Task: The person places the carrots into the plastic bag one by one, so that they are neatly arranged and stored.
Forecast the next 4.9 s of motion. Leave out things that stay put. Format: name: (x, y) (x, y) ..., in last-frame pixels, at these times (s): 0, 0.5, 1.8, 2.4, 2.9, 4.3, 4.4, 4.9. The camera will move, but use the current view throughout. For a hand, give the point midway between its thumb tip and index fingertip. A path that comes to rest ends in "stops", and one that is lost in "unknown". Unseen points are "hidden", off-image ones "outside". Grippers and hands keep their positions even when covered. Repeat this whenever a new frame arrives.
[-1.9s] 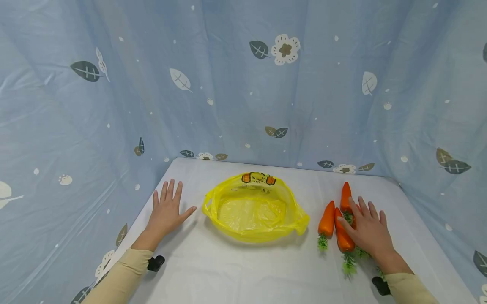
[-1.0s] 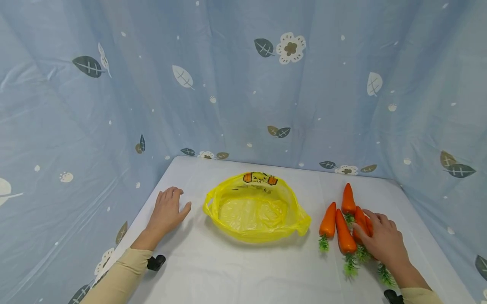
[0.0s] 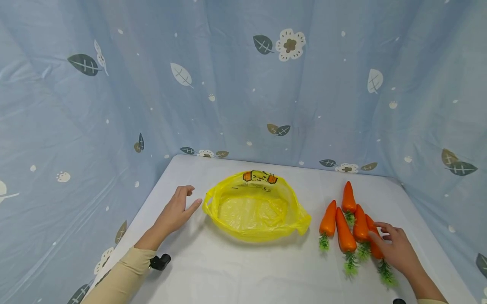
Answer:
left hand: (194, 196) (199, 196) (217, 202) (218, 207) stops

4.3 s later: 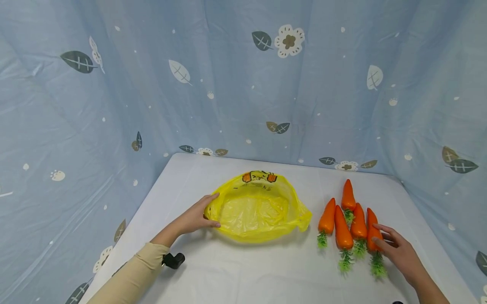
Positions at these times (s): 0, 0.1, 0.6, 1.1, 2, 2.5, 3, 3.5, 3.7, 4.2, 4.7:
orange toy carrot: (374, 233) (374, 232) (373, 230) (370, 225) (361, 223) (356, 221) (349, 217) (342, 216) (340, 215) (336, 214) (332, 214)
right hand: (375, 231) (375, 231) (374, 228) (370, 224) (362, 223) (357, 221) (348, 217) (342, 215) (341, 215) (337, 215) (334, 215)

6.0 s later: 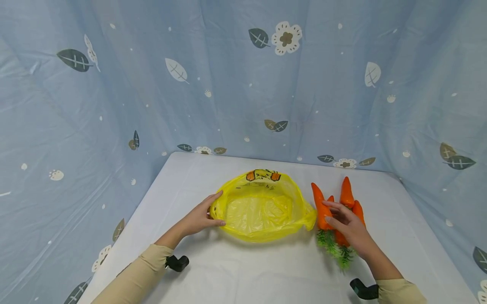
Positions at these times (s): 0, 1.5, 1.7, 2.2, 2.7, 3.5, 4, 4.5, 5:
orange toy carrot: (322, 209) (308, 205) (305, 204) (297, 203) (290, 202) (278, 200) (272, 200) (267, 199) (263, 198)
right hand: (324, 210) (310, 208) (306, 207) (299, 207) (291, 205) (277, 201) (270, 199) (265, 197) (261, 195)

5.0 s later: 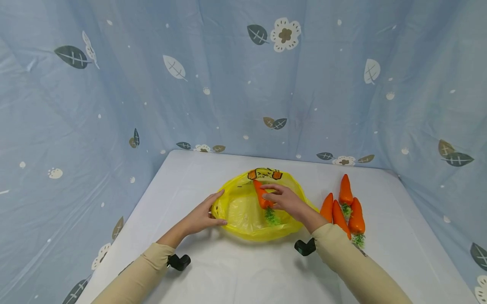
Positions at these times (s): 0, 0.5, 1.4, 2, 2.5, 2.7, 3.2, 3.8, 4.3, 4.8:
orange toy carrot: (262, 196) (256, 197) (245, 200) (234, 206) stops
right hand: (260, 193) (252, 195) (239, 198) (235, 206) (234, 207) (234, 207) (235, 207) (239, 206) (241, 207) (248, 205)

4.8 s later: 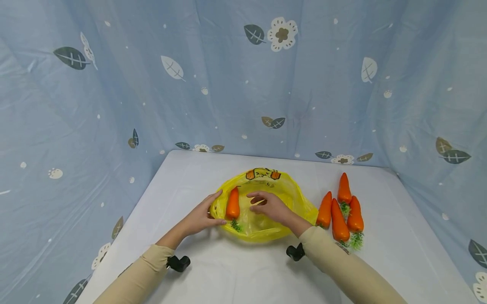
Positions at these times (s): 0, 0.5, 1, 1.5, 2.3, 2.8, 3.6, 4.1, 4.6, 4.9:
right hand: (247, 204) (253, 201) (262, 201) (270, 197) (285, 195) (292, 194) (306, 195) (312, 197) (319, 198) (328, 200)

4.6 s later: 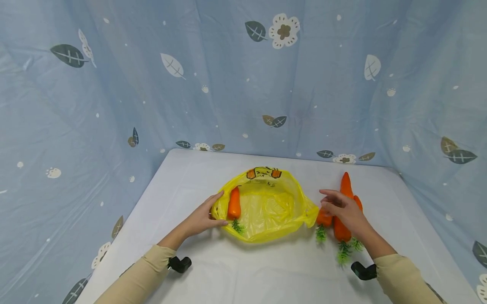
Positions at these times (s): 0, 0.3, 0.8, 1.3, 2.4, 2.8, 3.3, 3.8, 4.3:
orange toy carrot: (358, 203) (358, 203) (358, 203) (358, 203) (351, 216) (354, 215) (368, 218) stops
right hand: (321, 198) (329, 200) (338, 202) (349, 203) (356, 215) (358, 218) (372, 221) (375, 222) (378, 222)

